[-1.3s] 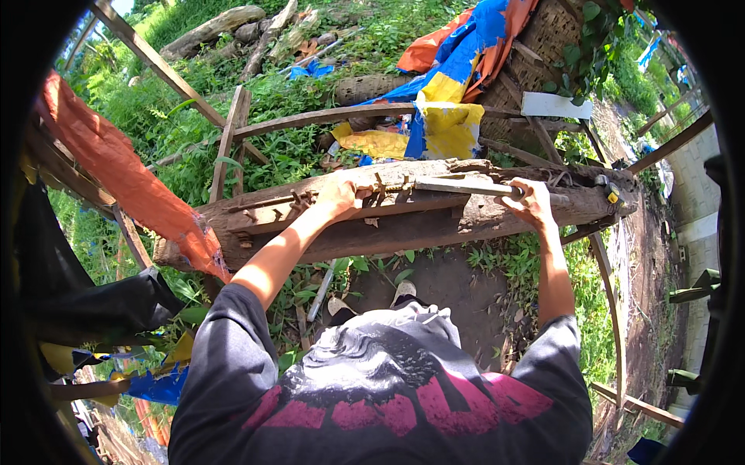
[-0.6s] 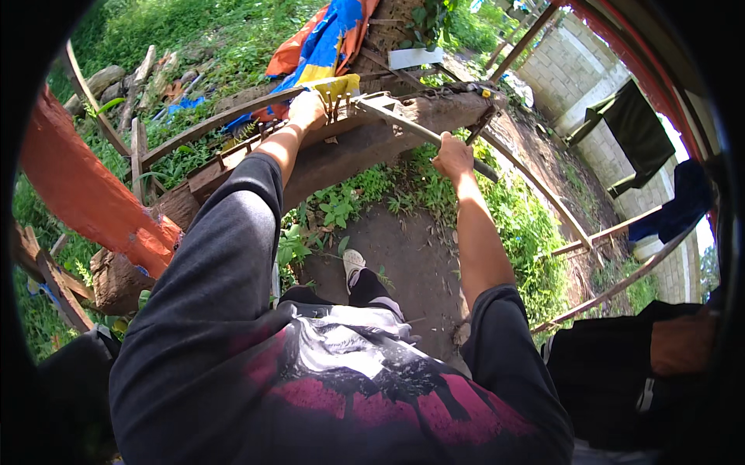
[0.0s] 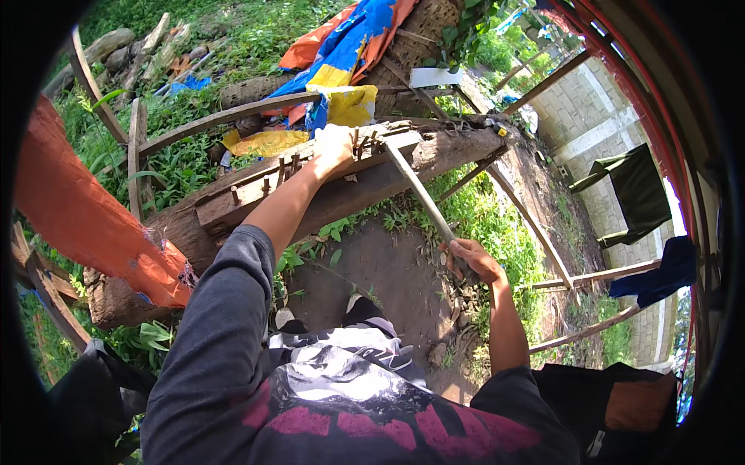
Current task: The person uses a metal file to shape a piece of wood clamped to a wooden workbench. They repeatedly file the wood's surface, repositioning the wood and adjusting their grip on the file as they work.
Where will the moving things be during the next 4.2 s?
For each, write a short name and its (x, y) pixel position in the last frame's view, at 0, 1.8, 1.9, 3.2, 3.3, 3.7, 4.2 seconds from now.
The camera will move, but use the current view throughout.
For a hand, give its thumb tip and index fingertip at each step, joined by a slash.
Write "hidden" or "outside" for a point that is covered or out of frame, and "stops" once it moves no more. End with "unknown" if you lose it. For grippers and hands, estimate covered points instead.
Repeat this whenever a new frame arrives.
grey metal pipe: (428, 209) (423, 203) (423, 198) (308, 221) (323, 214) (314, 200) (384, 177)
short bent steel rod: (367, 142) (361, 147) (361, 144) (364, 145) (369, 148) (353, 140) (357, 90)
left hand: (347, 146)/(348, 147) (337, 151)/(337, 152) (336, 149)/(336, 151) (366, 181)/(350, 174) (371, 177)/(352, 169) (340, 155)/(339, 153) (360, 127)/(357, 127)
right hand: (451, 240)/(443, 250) (460, 240)/(441, 252) (458, 239)/(439, 251) (249, 237)/(248, 245) (257, 240)/(256, 248) (232, 261)/(231, 274) (397, 228)/(403, 235)

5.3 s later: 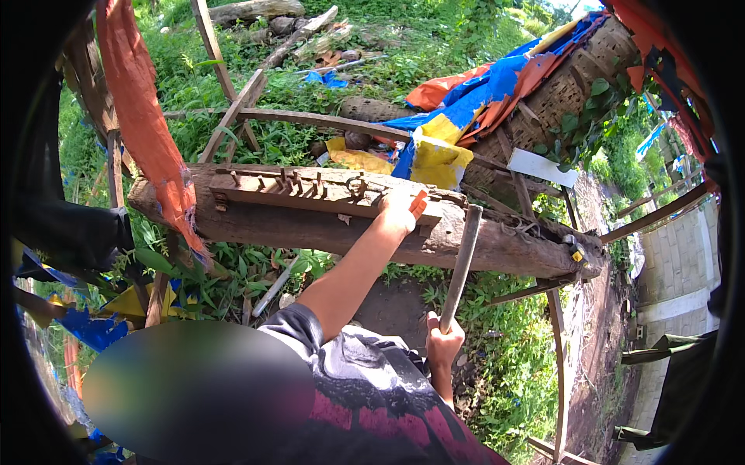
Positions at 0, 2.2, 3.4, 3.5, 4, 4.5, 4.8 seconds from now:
grey metal pipe: (460, 273) (436, 251) (429, 260) (430, 263) (435, 269) (436, 281) (433, 277)
right hand: (431, 315)/(434, 328) (419, 292)/(422, 305) (415, 304)/(420, 317) (415, 303)/(420, 318) (415, 307)/(421, 322) (415, 324)/(419, 337) (412, 320)/(415, 333)

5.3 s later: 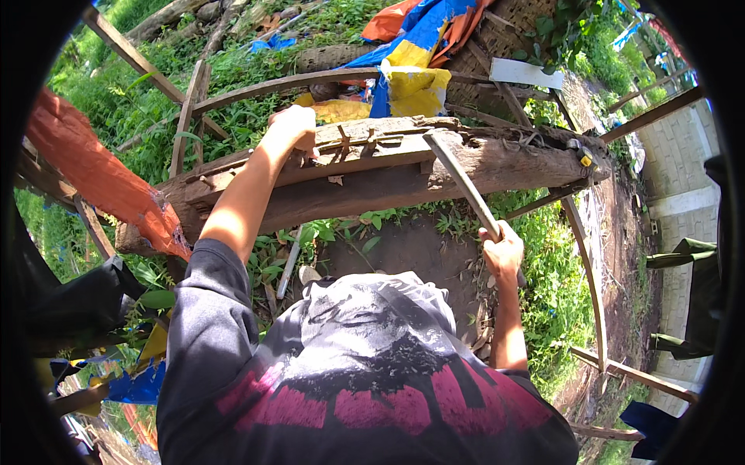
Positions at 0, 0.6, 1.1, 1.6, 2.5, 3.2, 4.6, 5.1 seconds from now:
grey metal pipe: (471, 198) (473, 150) (458, 139) (448, 134) (449, 144) (458, 147) (405, 244) (387, 244)
short bent steel rod: (338, 144) (347, 144) (346, 141) (340, 140) (339, 138) (347, 138) (364, 137) (358, 140)
left hand: (313, 159)/(301, 133) (308, 159)/(295, 135) (309, 157)/(294, 135) (308, 157)/(294, 134) (311, 152)/(294, 134) (315, 151)/(305, 137) (334, 144)/(327, 147) (330, 145)/(319, 144)
right hand: (482, 232)/(488, 230) (499, 167)/(502, 156) (487, 152)/(487, 138) (477, 147)/(477, 131) (478, 158)/(479, 142) (503, 163)/(503, 158) (395, 304)/(406, 307) (366, 305)/(369, 315)

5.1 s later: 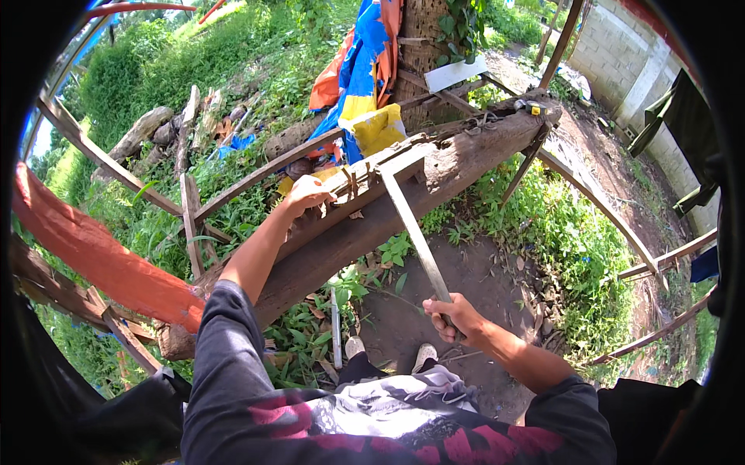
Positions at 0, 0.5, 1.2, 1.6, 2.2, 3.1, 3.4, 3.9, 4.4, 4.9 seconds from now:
grey metal pipe: (419, 244) (360, 258) (334, 254) (315, 277) (447, 232) (511, 335) (520, 333) (553, 226) (490, 172) (482, 187)
short bent steel rod: (354, 184) (354, 189) (361, 187) (359, 182) (342, 161) (449, 106) (450, 97) (475, 175) hidden hidden
left hand: (334, 196)/(324, 199) (333, 205)/(320, 205) (338, 206)/(328, 206) (339, 212)/(341, 200) (326, 145)/(328, 146) (467, 94)/(459, 86) (456, 80)/(454, 75) (472, 144)/(469, 152) (447, 240)/(434, 236) (461, 356)/(459, 361)
right hand: (427, 302)/(433, 312) (312, 315)/(312, 329) (281, 286)/(276, 298) (251, 329)/(250, 338) (424, 270)/(428, 275) (503, 355)/(506, 362) (510, 353)/(514, 362) (556, 258)/(562, 268) (506, 177)/(509, 172) (498, 198)/(497, 193)

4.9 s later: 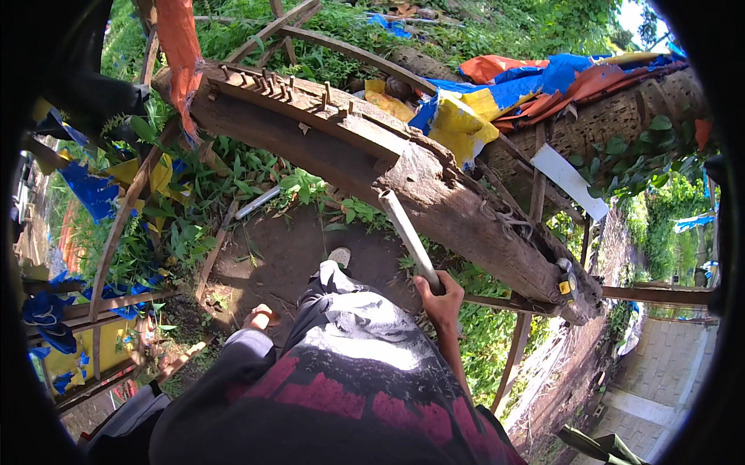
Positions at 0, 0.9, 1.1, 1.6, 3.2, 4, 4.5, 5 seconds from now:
grey metal pipe: (416, 248) (371, 37) (340, 44) (331, 28) stops
short bent steel rod: hidden (288, 322) (281, 311) hidden hidden (451, 230) (442, 247) (327, 288)
bunch of bent steel hooks: (512, 226) (512, 226) (512, 226) (512, 226) (488, 207) (463, 219) (450, 236) (337, 283)
left hand: (274, 315)/(270, 316) (285, 297)/(285, 297) (282, 281)/(286, 280) (271, 228)/(282, 222) (402, 231)/(399, 210) (455, 198)/(457, 200) (442, 241)/(445, 221) (323, 303)/(330, 303)
right hand: (416, 275)/(427, 273) (385, 39)/(384, 32) (356, 34)/(352, 34) (401, 187)/(406, 182) (483, 231)/(501, 219) (474, 222)/(483, 191) (468, 276)/(496, 242) (553, 279)/(575, 281)

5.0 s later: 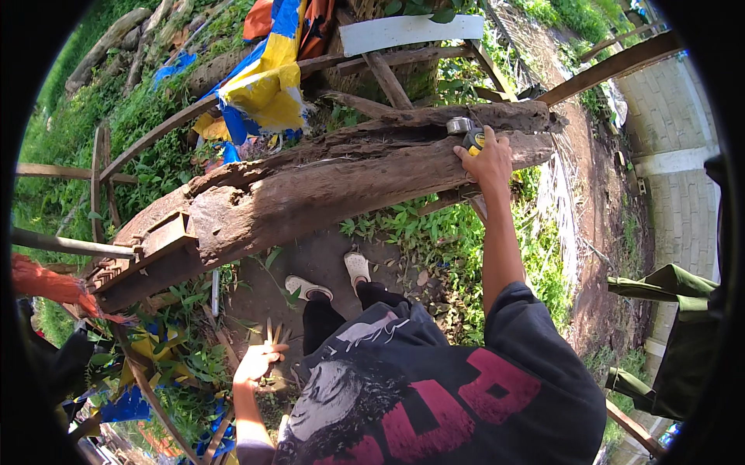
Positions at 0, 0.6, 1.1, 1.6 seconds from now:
short bent steel rod: (272, 343) (401, 385) hidden hidden
bunch of bent steel hooks: (274, 334) (396, 384) hidden hidden
yellow and black tape measure: (476, 142) (297, 335) (335, 403) (336, 429)
left hand: (279, 357)/(286, 349) (403, 384)/(406, 383) (444, 347)/(445, 346) (435, 311)/(430, 329)
right hand: (462, 150)/(492, 129) (310, 338)/(285, 322) (318, 407)/(334, 403) (323, 441)/(337, 432)

